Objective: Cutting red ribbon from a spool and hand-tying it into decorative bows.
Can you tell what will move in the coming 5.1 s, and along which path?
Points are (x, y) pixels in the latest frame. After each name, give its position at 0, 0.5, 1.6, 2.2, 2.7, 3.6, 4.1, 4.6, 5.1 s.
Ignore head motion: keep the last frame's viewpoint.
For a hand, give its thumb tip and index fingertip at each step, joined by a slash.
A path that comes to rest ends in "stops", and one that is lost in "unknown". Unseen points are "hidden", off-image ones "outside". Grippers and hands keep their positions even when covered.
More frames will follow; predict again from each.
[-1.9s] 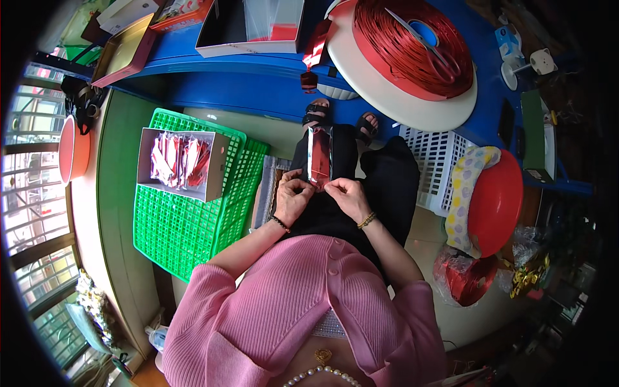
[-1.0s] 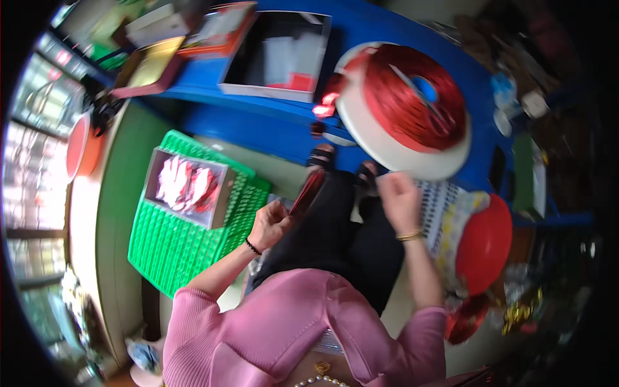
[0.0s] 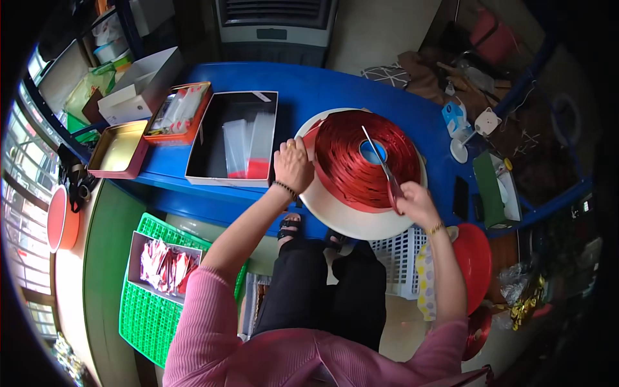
red-handled scissors: (386, 171) (399, 191) (359, 168) (370, 160) (368, 229) (307, 245) (369, 168) (375, 175) (375, 175)
length of red ribbon: hidden hidden (276, 242) (289, 222) (267, 236) (270, 241) (274, 225) (273, 226) (288, 265)
left hand: (306, 161)/(299, 142) (268, 213)/(264, 210) (285, 228)/(267, 209) (294, 228)/(287, 228) (269, 234)/(265, 222) (270, 234)/(272, 238) (273, 218)/(274, 219) (260, 200)/(265, 205) (294, 285)/(313, 235)
right hand: (397, 201)/(395, 195) (394, 217)/(399, 211) (373, 184)/(379, 176) (386, 178)/(390, 168) (357, 254)/(359, 252) (317, 273)/(335, 265) (380, 187)/(388, 174) (285, 267)/(291, 261) (302, 263)/(307, 260)

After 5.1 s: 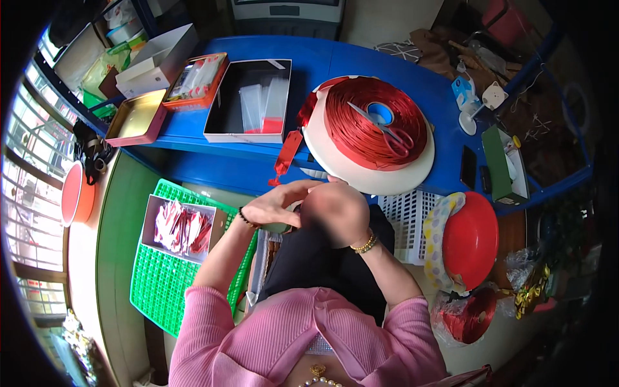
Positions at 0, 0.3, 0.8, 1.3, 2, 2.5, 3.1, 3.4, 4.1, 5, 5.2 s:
length of red ribbon: (299, 208) (315, 208) (255, 131) (248, 129) (286, 171) (280, 145) (284, 158) (238, 128) (253, 148) (266, 167) (290, 167)
left hand: (303, 225)/(324, 184) (332, 224)/(337, 222) (257, 97)/(273, 117) (247, 99)/(273, 117) (304, 183)/(303, 168) (281, 123)/(306, 144) (307, 183)/(309, 167) (236, 100)/(254, 117) (245, 123)/(266, 137) (258, 140)/(277, 146) (285, 162)/(303, 169)
right hand: (312, 206)/(317, 203) (320, 208)/(324, 203) (287, 238)/(285, 211) (253, 203)/(277, 162) (305, 183)/(303, 179) (286, 221)/(293, 190) (292, 174)/(291, 149) (274, 215)/(277, 198) (274, 219)/(273, 183) (301, 226)/(301, 198) (341, 171)/(318, 169)

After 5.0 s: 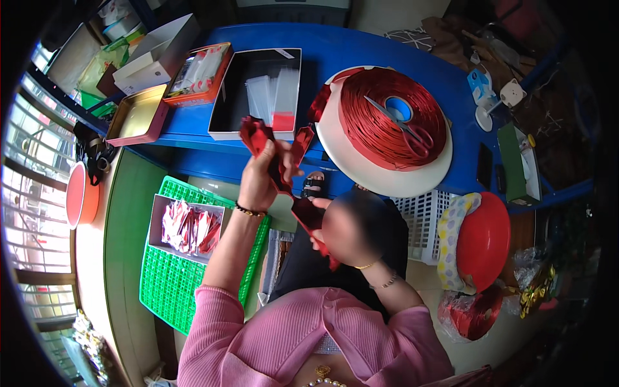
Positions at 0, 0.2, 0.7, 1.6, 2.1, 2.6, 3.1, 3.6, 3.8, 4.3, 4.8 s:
length of red ribbon: (278, 169) (304, 170) (314, 214) (323, 269) (325, 278) (321, 256) (316, 248) (316, 249) (316, 248) (316, 218) (324, 226)
left hand: (267, 140)/(288, 146) (298, 165)/(318, 171) (329, 219)/(328, 221) (327, 264)/(336, 262) (334, 264)/(341, 272) (330, 249)/(337, 254) (325, 241)/(331, 242) (328, 245)/(334, 244) (328, 243)/(335, 241) (311, 225)/(314, 216) (331, 242)/(317, 207)
right hand: (316, 233)/(315, 202) (362, 178)/(335, 173) (331, 222)/(335, 195) (320, 256)/(323, 230) (327, 257)/(323, 248) (334, 239)/(336, 229) (335, 245)/(335, 243) (334, 231)/(335, 230) (331, 227)/(333, 224) (322, 224)/(333, 211) (331, 216)/(331, 210)

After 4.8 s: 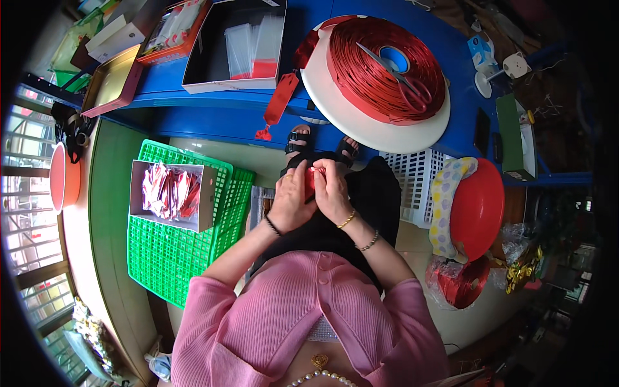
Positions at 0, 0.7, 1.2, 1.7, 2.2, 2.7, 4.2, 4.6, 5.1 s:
length of red ribbon: (310, 182) (309, 220) (306, 231) (298, 199) (298, 190) (301, 188) (321, 151) (322, 157) (327, 162)
left hand: (318, 199)/(303, 161) (317, 206)/(326, 207) (320, 218)/(324, 221) (299, 181)/(306, 182) (289, 170)/(296, 168) (286, 160)/(297, 157) (243, 55)/(239, 54) (254, 57)/(241, 57) (243, 57)/(242, 58)
right hand: (318, 171)/(318, 165) (315, 200)/(321, 192) (316, 212)/(307, 200) (303, 210)/(316, 184) (304, 197)/(301, 199) (308, 197)/(304, 202) (324, 168)/(331, 165) (326, 174)/(333, 171) (331, 179)/(339, 177)

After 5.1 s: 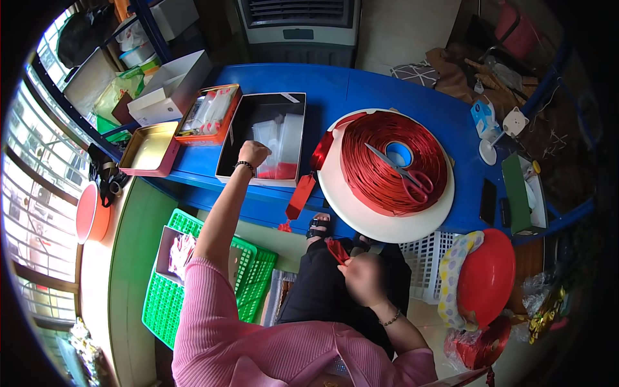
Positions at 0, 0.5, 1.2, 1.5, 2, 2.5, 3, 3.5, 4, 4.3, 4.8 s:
length of red ribbon: (339, 253) (339, 244) (295, 161) (282, 141) (275, 154) (309, 203) (318, 238) (327, 240) (320, 258) (314, 257) (322, 262)
small clear plastic sleeve: hidden (261, 156) (267, 153) (266, 153) (233, 144) (247, 194) (287, 217) (310, 231) (292, 225) (295, 226) (309, 251)
left hand: (268, 152)/(266, 152) (260, 151)/(262, 151) (257, 146)/(262, 148) (259, 154)/(265, 158) (227, 152)/(232, 150) (253, 197)/(258, 197) (298, 227)/(304, 228) (319, 246)/(322, 245) (304, 223)/(314, 229) (304, 226)/(313, 231) (315, 241)/(334, 249)
right hand: (341, 267)/(348, 265) (342, 259)/(349, 257) (295, 161)/(293, 164) (281, 141)/(280, 145) (270, 150)/(273, 155) (319, 222)/(322, 214) (329, 255)/(329, 249) (337, 256)/(338, 251) (319, 273)/(322, 254) (331, 279)/(325, 270) (335, 274)/(333, 268)

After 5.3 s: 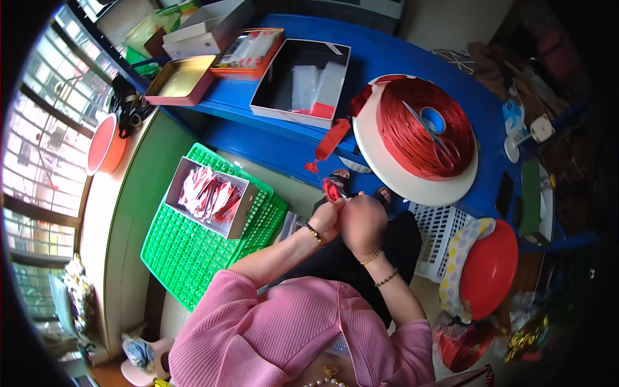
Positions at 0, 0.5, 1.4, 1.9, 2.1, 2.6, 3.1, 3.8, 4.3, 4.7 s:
length of red ribbon: (333, 193) (331, 198) (340, 211) (339, 208) (345, 207) (341, 212) (344, 212) (339, 213) (341, 213) (338, 218)
small clear plastic sleeve: (332, 191) (329, 195) (340, 209) (339, 207) (345, 206) (341, 214) (344, 213) (339, 213) (341, 213) (338, 217)
left hand: (343, 198)/(354, 201) (330, 187)/(342, 193) (334, 228)/(332, 232) (335, 226)/(334, 229) (339, 224)/(336, 227) (326, 228)/(324, 233) (330, 230)/(329, 234) (327, 228)/(326, 234) (329, 230)/(328, 237) (318, 243)/(327, 236)
right hand: (348, 217)/(346, 211) (350, 230)/(354, 220) (342, 240)/(352, 233) (330, 244)/(339, 241) (368, 245)/(377, 248) (455, 280)/(452, 285) (394, 249)/(395, 245) (484, 268)/(494, 269) (343, 251)/(338, 243) (341, 249)/(339, 245)

